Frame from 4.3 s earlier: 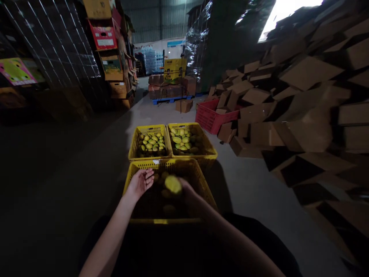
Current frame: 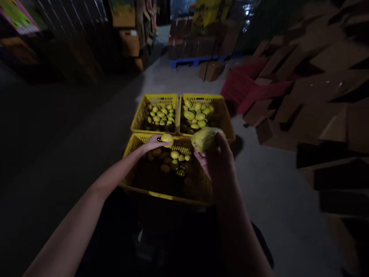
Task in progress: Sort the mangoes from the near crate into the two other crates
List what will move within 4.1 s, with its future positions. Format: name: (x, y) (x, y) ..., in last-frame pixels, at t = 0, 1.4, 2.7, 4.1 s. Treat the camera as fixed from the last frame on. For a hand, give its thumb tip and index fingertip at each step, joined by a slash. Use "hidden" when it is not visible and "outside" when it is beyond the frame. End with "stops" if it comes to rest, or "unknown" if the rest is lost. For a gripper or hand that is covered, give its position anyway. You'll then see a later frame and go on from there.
small yellow mango: (167, 140) (156, 149) (156, 154) (150, 157)
large blemished green mango: (206, 139) (178, 150) (173, 157) hidden
left hand: (170, 145)/(168, 141) (161, 160)/(161, 149) (151, 145)/(162, 156) (147, 142)/(156, 143)
right hand: (212, 141)/(208, 134) (164, 155)/(178, 143) (179, 143)/(168, 152) unknown

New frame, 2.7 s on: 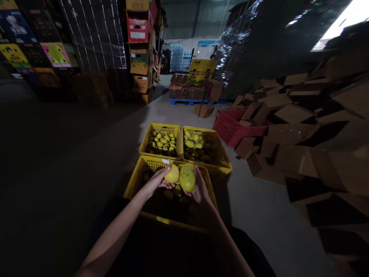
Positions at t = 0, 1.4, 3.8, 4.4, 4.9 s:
small yellow mango: (172, 174) (165, 177) (164, 162) (162, 165) (162, 165)
large blemished green mango: (187, 178) hidden (189, 165) (185, 164) (183, 167)
left hand: (169, 166)/(176, 177) (164, 163)/(171, 164) (158, 158)/(162, 155) (157, 160)/(160, 159) unknown

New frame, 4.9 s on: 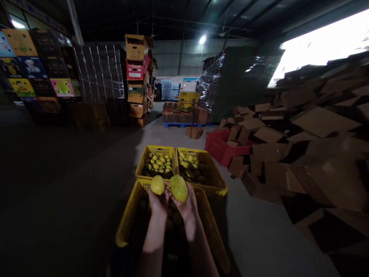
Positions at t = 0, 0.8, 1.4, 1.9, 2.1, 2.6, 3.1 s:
small yellow mango: (159, 187) (159, 187) (162, 187) (162, 184) (164, 184) (159, 178) (162, 177)
large blemished green mango: (179, 189) (184, 189) (187, 190) (184, 188) (184, 188) (189, 184) (185, 182)
right hand: (184, 183)/(180, 181) (188, 184)/(186, 184) (191, 183)/(185, 182) (191, 183)/(188, 182) (189, 183)/(189, 183) (180, 188)/(193, 177) (185, 184)/(188, 177)

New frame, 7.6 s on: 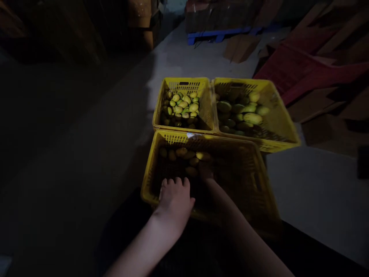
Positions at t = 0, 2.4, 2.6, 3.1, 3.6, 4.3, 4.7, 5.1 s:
plump yellow mango: hidden (254, 147) (249, 177) (294, 171) (236, 159) (217, 148) (218, 155) (212, 150)
smooth green mango: hidden (363, 207) (339, 206) outside (337, 171) (286, 155) (291, 162) (281, 157)
left hand: (194, 198)/(187, 180) (268, 165)/(243, 136) (264, 191)/(239, 161) (295, 177)/(274, 149) (220, 138)/(257, 143) (216, 144)/(229, 141) (210, 140)/(220, 138) (202, 138)/(215, 134)
right hand: (199, 168)/(198, 162) outside/(353, 175) outside/(339, 175) outside outside/(348, 148) (323, 139)/(289, 138) (306, 145)/(293, 145) (310, 143)/(293, 142)

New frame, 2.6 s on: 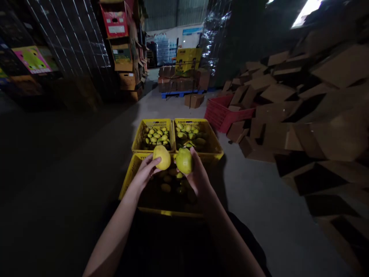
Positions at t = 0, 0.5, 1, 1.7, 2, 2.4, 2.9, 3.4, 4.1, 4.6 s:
plump yellow mango: (161, 158) (170, 151) (159, 153) (155, 151) (155, 153) (156, 153) (155, 157) (155, 162) (156, 162) (163, 164)
smooth green mango: (184, 161) (188, 150) (184, 150) (180, 150) (182, 153) (178, 151) (176, 153) (177, 155) (177, 158) (183, 161)
left hand: (161, 159)/(161, 154) (166, 151)/(166, 145) (153, 145)/(163, 145) (155, 149)/(158, 146) (150, 146)/(155, 146) (149, 147)/(156, 145) (150, 145)/(156, 143) (149, 149)/(157, 153) (152, 148)/(161, 152) (161, 150)/(166, 153)
right hand: (191, 148)/(184, 151) (193, 150)/(199, 140) (190, 140)/(184, 142) (186, 142)/(179, 143) (185, 145)/(179, 145) (185, 144)/(179, 144) (183, 142)/(177, 142) unknown

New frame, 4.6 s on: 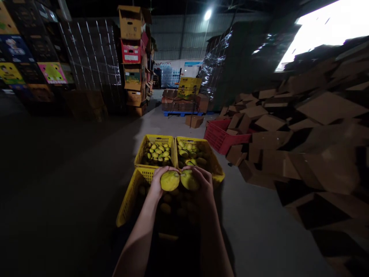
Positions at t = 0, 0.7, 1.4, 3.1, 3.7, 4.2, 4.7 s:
plump yellow mango: (170, 181) (162, 170) (160, 170) (160, 167) (160, 174) (157, 172) (139, 170)
smooth green mango: (190, 180) (182, 175) (181, 175) (189, 168) (186, 175) (186, 176) hidden
left hand: (168, 166)/(173, 170) (156, 166)/(161, 162) (155, 161)/(159, 156) (151, 162)/(159, 157) (154, 161)/(161, 161) (151, 167)/(156, 162) (134, 167)/(138, 161)
right hand: (192, 169)/(191, 169) (187, 168)/(186, 169) (187, 166)/(182, 164) (196, 163)/(187, 158) (190, 164)/(182, 164) (191, 170)/(185, 169) unknown

